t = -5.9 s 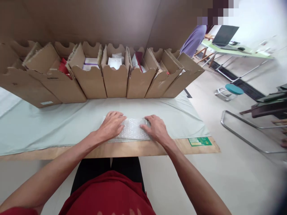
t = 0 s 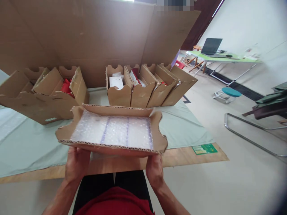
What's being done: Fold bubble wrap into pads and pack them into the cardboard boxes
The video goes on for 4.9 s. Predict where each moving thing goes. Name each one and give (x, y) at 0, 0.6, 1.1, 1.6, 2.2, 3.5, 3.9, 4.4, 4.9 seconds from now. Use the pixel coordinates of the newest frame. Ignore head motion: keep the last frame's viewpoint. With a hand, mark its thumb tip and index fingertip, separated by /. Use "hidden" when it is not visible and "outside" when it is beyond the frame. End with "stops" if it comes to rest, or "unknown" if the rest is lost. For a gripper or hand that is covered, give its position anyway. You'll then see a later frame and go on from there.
bubble wrap sheet: (114, 131) (112, 124) (114, 136) (82, 136) (91, 108) (96, 83) stops
cardboard box of white and purple cartons: (114, 134) (114, 127) (116, 138) (83, 140) (90, 114) (95, 92) stops
left hand: (78, 133)/(87, 125) (70, 142)/(82, 127) (77, 169)/(92, 149) unknown
right hand: (154, 146)/(147, 132) (162, 141)/(154, 128) (147, 130)/(139, 123) (107, 106)/(103, 106) (108, 121)/(106, 114) (109, 124)/(108, 121) (107, 125)/(108, 125) (108, 126)/(106, 126) (107, 127)/(106, 127)

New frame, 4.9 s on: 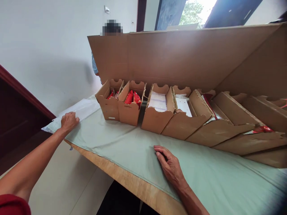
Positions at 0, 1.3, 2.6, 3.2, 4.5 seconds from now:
bubble wrap sheet: (81, 111) (168, 163) (191, 182) (176, 170) (178, 177)
left hand: (79, 118)/(77, 117) (152, 170)/(156, 166) (161, 154)/(156, 155) (153, 149)/(148, 142) (168, 184)/(166, 162)
right hand: (157, 152)/(153, 150) (186, 183)/(181, 174) (231, 180)/(223, 180) (206, 176)/(203, 163) (200, 189)/(194, 172)

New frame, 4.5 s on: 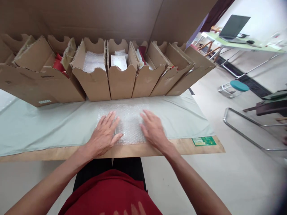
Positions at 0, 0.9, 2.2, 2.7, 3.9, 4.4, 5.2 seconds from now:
bubble wrap sheet: (126, 124) (125, 123) (127, 116) (127, 121) (125, 120) (126, 122) (130, 124)
left hand: (120, 132)/(119, 118) (114, 145)/(117, 129) (106, 119)/(104, 121) (104, 120)/(103, 118) (123, 133)/(124, 122) (124, 138)/(125, 125) (108, 128)/(112, 127)
right hand: (141, 124)/(138, 115) (153, 132)/(146, 134) (152, 124)/(153, 123) (153, 122)/(154, 127) (151, 120)/(152, 117) (137, 133)/(129, 131) (145, 121)/(147, 122)

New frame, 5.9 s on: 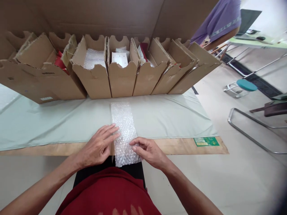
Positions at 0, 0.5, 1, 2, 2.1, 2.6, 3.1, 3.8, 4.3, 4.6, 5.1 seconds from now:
bubble wrap sheet: (124, 133) (119, 123) (118, 120) (118, 124) (118, 126) (119, 123) (119, 124) (112, 132) (106, 111) outside (58, 63)
cardboard box of red snack packets: (53, 70) (53, 70) (53, 70) (53, 70) (53, 70) (53, 70) (53, 70) (53, 70) (53, 70) (57, 66) (53, 64)
left hand: (106, 143)/(121, 136) (113, 136)/(115, 136) (109, 127)/(109, 120) (109, 134)/(111, 135) (108, 131)/(109, 133) (109, 123)/(109, 119) (108, 123)/(108, 117) (108, 129)/(107, 113) (59, 90)/(53, 72) (48, 73)/(55, 71) (50, 78)/(56, 76)
right hand: (132, 147)/(130, 146) (135, 130)/(129, 128) (128, 127)/(127, 120) (128, 133)/(123, 126) (127, 130)/(123, 124) (126, 121)/(124, 113) (126, 122)/(124, 121) (116, 130)/(117, 111) (112, 107)/(113, 110) outside/(74, 3) (56, 52)/(57, 57)

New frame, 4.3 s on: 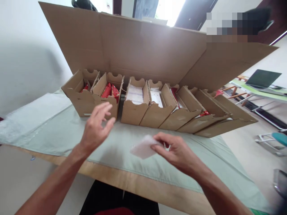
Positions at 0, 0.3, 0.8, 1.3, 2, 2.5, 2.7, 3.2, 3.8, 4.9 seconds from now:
bubble wrap sheet: (145, 147) (147, 73) (112, 95) (109, 100) (105, 116) (153, 148) (151, 148) (211, 172) (183, 166) (114, 141)
cardboard box of red snack packets: (108, 96) (110, 96) (108, 95) (109, 98) (104, 110) (129, 142) (126, 141) (191, 175) (156, 158) (109, 128)
left hand: (114, 119)/(115, 106) (105, 102)/(109, 101) (105, 105)/(109, 105) (99, 111)/(101, 104) (83, 147)/(85, 143) (92, 152)/(97, 143) (95, 153)/(101, 142) (135, 189)/(132, 166) (127, 166)/(124, 148) unknown
right hand: (153, 145)/(152, 147) (155, 81)/(160, 83) (115, 89)/(113, 91) (115, 96)/(115, 98) (107, 121)/(106, 125) (191, 161)/(189, 149) (188, 183)/(195, 158) (201, 197)/(209, 185) (169, 192)/(182, 176) (121, 162)/(123, 140)

